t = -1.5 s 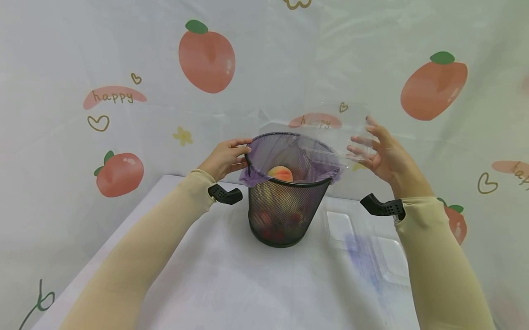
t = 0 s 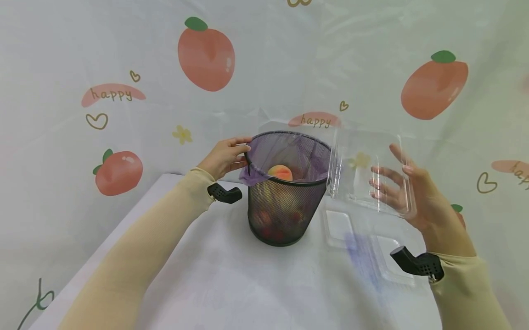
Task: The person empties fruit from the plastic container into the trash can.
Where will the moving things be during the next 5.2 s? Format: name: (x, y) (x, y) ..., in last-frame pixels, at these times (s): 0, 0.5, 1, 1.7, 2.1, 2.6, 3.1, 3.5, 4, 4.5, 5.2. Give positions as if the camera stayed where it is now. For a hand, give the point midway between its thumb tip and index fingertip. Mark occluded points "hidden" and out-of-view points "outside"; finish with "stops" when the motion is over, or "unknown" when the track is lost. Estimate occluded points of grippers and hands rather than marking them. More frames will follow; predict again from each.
clear plastic container: (370, 172) (372, 191) (368, 217) (356, 243) (346, 254) (336, 272) (328, 280) (322, 284) stops
right hand: (395, 154) (396, 174) (390, 196) (374, 220) (363, 231) (351, 249) (343, 258) (341, 259) stops

